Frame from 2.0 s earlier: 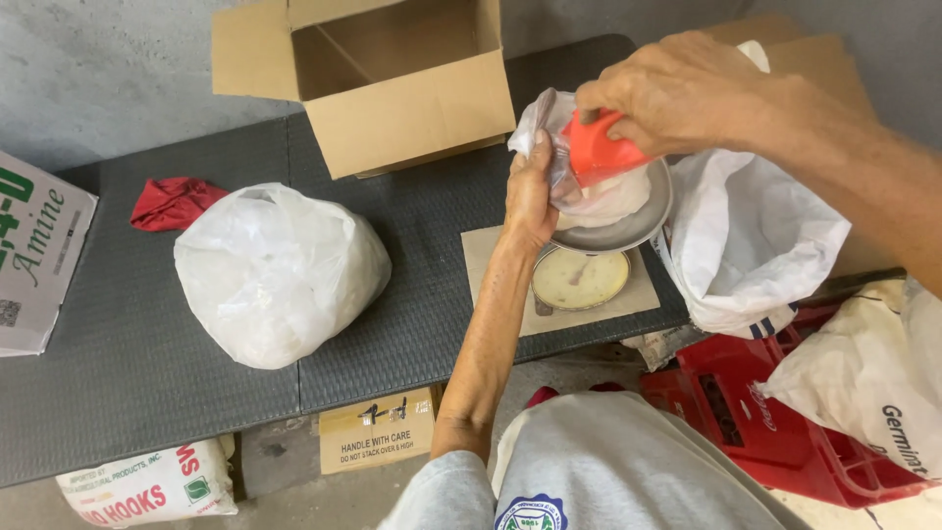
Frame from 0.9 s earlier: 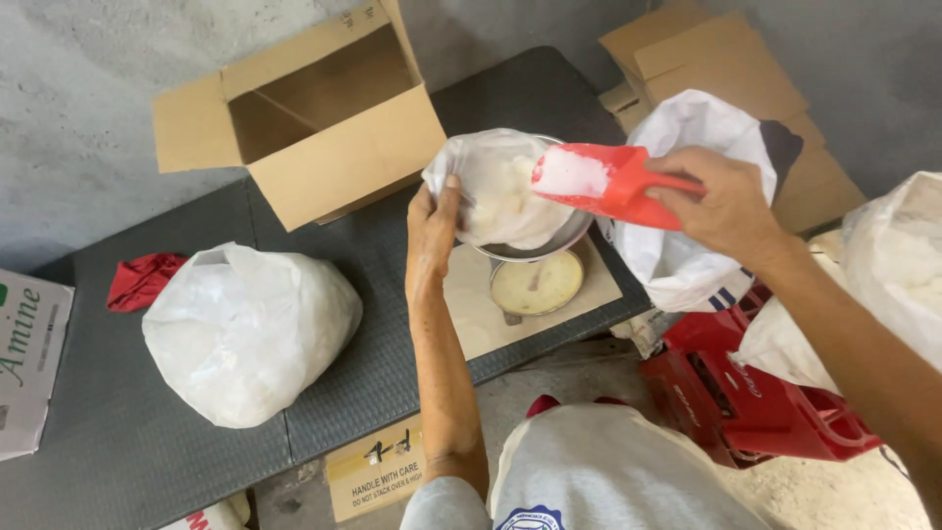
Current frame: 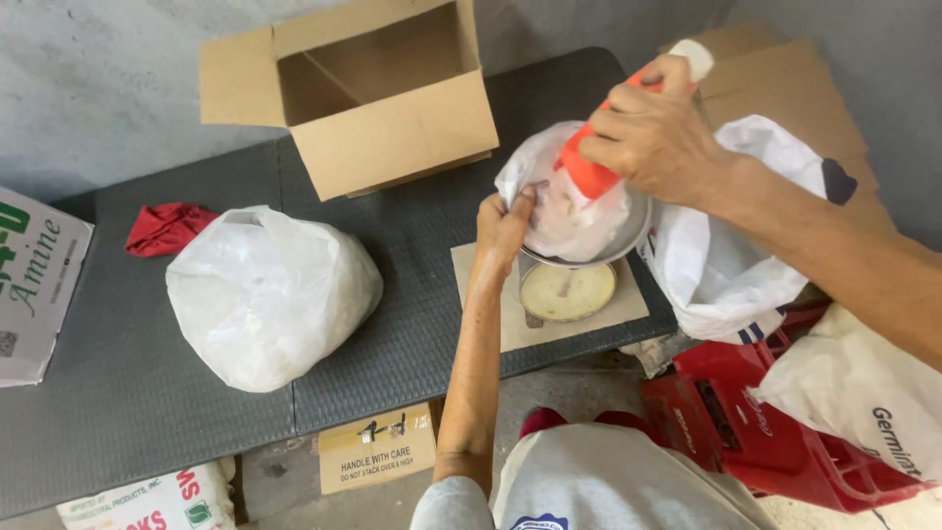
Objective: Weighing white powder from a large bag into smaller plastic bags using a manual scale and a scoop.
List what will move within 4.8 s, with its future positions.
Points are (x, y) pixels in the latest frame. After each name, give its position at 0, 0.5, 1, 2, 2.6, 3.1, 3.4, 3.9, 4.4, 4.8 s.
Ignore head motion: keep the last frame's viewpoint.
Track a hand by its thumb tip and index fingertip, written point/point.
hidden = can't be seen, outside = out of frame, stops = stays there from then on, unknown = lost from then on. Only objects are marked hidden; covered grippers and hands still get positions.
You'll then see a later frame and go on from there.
red plastic scoop with white cap: (606, 147) (605, 149) (620, 148) (628, 151) (655, 174) outside outside outside outside (915, 391)
small clear plastic bag of white powder: (567, 199) (564, 204) (559, 196) (561, 194) (595, 177) stops
left hand: (527, 186)/(534, 206) (525, 192)/(537, 201) (517, 182)/(531, 194) (516, 169)/(529, 173) (588, 149)/(558, 113) (864, 222)/(843, 173) (927, 299)/(901, 252) (832, 350)/(837, 267) (824, 336)/(838, 303) (827, 347)/(841, 307)
right hand: (591, 136)/(601, 148) (614, 146)/(616, 163) (648, 126)/(629, 146) (664, 136)/(652, 151) (720, 199)/(725, 181) outside outside outside outside (918, 414)/outside

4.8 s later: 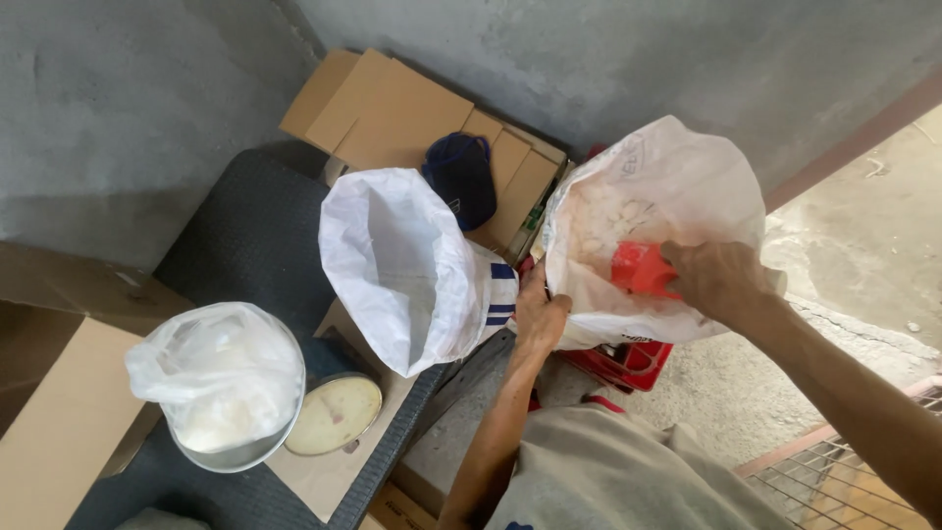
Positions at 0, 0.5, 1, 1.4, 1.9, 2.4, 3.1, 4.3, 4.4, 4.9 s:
red plastic scoop with white cap: (648, 271) (609, 245) (597, 240) (587, 245) (582, 248) (628, 241) (704, 175) (336, 324) (314, 335) (248, 364)
small clear plastic bag of white powder: (216, 381) (216, 381) (216, 381) (216, 381) (216, 381) (216, 381) (216, 381) (248, 363) (231, 370) (164, 445)
left hand: (563, 299)/(551, 256) (548, 240)/(511, 212) (535, 249)/(525, 227) (547, 249)/(548, 233) (546, 252)/(539, 224) (541, 227)/(534, 192) (611, 236)/(615, 214) (234, 404)/(234, 380) (206, 403)/(187, 382) (153, 466)/(148, 407)
right hand: (660, 290)/(682, 264) (619, 264)/(639, 242) (628, 246)/(625, 227) (599, 260)/(606, 228) (587, 261)/(598, 231) (643, 251)/(662, 242) (726, 203)/(760, 192) (362, 320)/(368, 303) (338, 335)/(346, 313) (267, 364)/(258, 329)

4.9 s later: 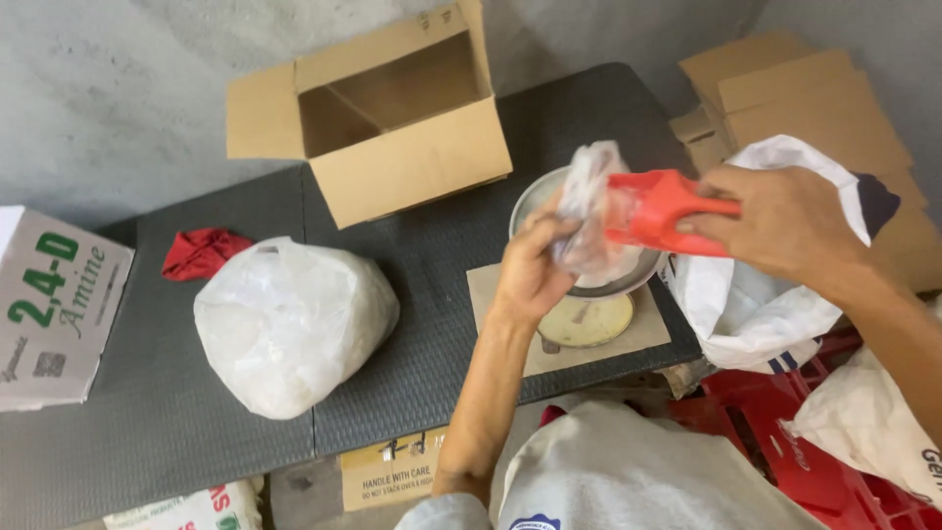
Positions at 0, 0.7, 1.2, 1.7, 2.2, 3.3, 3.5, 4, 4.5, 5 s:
red plastic scoop with white cap: (662, 212) (644, 187) (684, 144) (654, 142) (671, 167) outside outside outside stops
small clear plastic bag of white powder: (592, 221) (604, 208) (618, 184) (589, 200) (599, 208) (770, 248) stops
left hand: (576, 230)/(597, 182) (562, 193)/(574, 113) (613, 118)/(626, 44) (548, 188)/(539, 125) (550, 207)/(545, 128) (859, 302)/(874, 241) outside outside outside (909, 292)/(939, 203)
right hand: (691, 225)/(702, 191) (670, 190)/(654, 160) (708, 150)/(696, 109) (659, 172)/(671, 176) (682, 170)/(682, 176) outside outside outside outside (927, 257)/(933, 221)

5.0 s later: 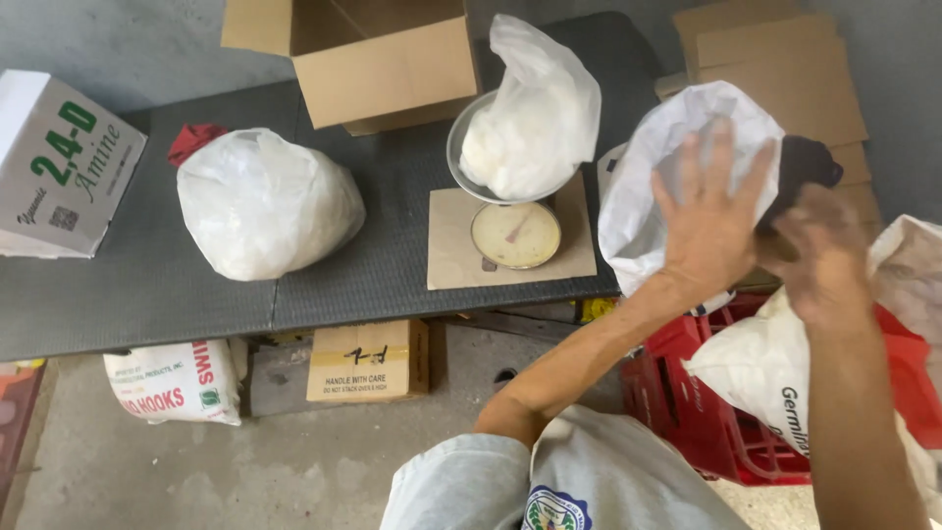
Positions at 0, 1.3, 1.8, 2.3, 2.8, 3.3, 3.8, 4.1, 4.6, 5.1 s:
small clear plastic bag of white powder: (530, 121) (436, 38) (470, 24) (503, 42) (506, 62) (499, 60) (509, 94) (493, 84) (504, 116) (503, 72)
left hand: (757, 239)/(776, 147) (514, 39)/(517, 34) (534, 2)/outside outside (532, 138)/(506, 55) (553, 116)/(557, 118) (547, 117)/(541, 142) (549, 114)/(542, 136) (547, 119)/(544, 136) (570, 76)/(570, 100)
right hand: (788, 214)/(808, 187) outside (533, 143)/(555, 80) (531, 167)/(534, 100) (512, 108)/(525, 78) (511, 51)/(497, 32) outside (577, 98)/(541, 59) (743, 73)/(727, 60) (647, 26)/outside

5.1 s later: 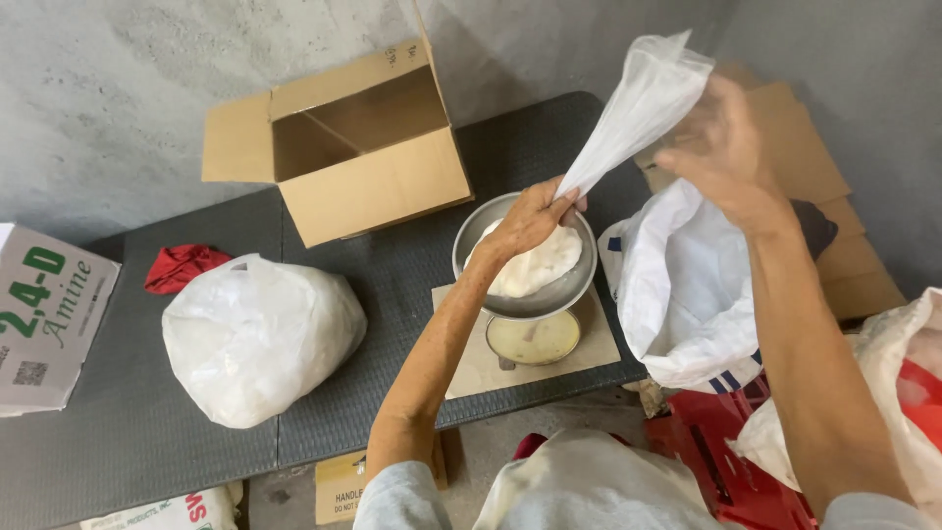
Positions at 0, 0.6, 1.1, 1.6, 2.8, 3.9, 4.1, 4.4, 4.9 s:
small clear plastic bag of white powder: (548, 247) (539, 240) (546, 219) (540, 241) (563, 240) (557, 251) (569, 253) (554, 257) (551, 256)
left hand: (577, 189)/(578, 209) (607, 132)/(601, 85) (511, 59)/(500, 38) (574, 44)/(562, 48) (555, 243)/(527, 199) (558, 223)/(560, 229) (565, 229)/(561, 214) (561, 231)/(557, 202) (568, 248)/(573, 224)
right hand: (661, 157)/(690, 81) (674, 115)/(638, 96) (717, 85)/(746, 37) (503, 223)/(507, 180) (542, 146)/(531, 166) (599, 93)/(659, 49) (604, 111)/(613, 40) (572, 236)/(552, 178) (677, 177)/(663, 193)

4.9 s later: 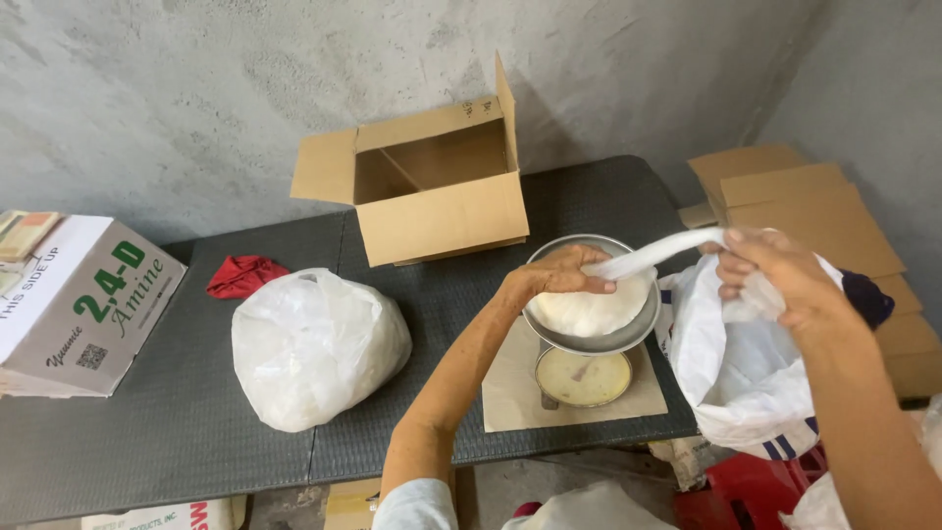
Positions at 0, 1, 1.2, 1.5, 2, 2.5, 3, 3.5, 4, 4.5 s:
left hand: (612, 294)/(617, 273) (598, 272)/(614, 260) (606, 272)/(616, 253) (607, 276)/(627, 243) (603, 273)/(599, 252) (587, 277)/(594, 274) (599, 284)/(598, 276) (595, 276)/(593, 271) (588, 304)/(595, 294) (579, 305)/(586, 298)
right hand: (727, 235)/(711, 249) (663, 388)/(648, 380) (689, 281)/(671, 286) (632, 154)/(631, 154) (758, 190)/(746, 186) (721, 310)/(733, 259) (690, 251)/(681, 271) (515, 358)/(508, 375) (508, 394)/(493, 393) (603, 266)/(564, 245)

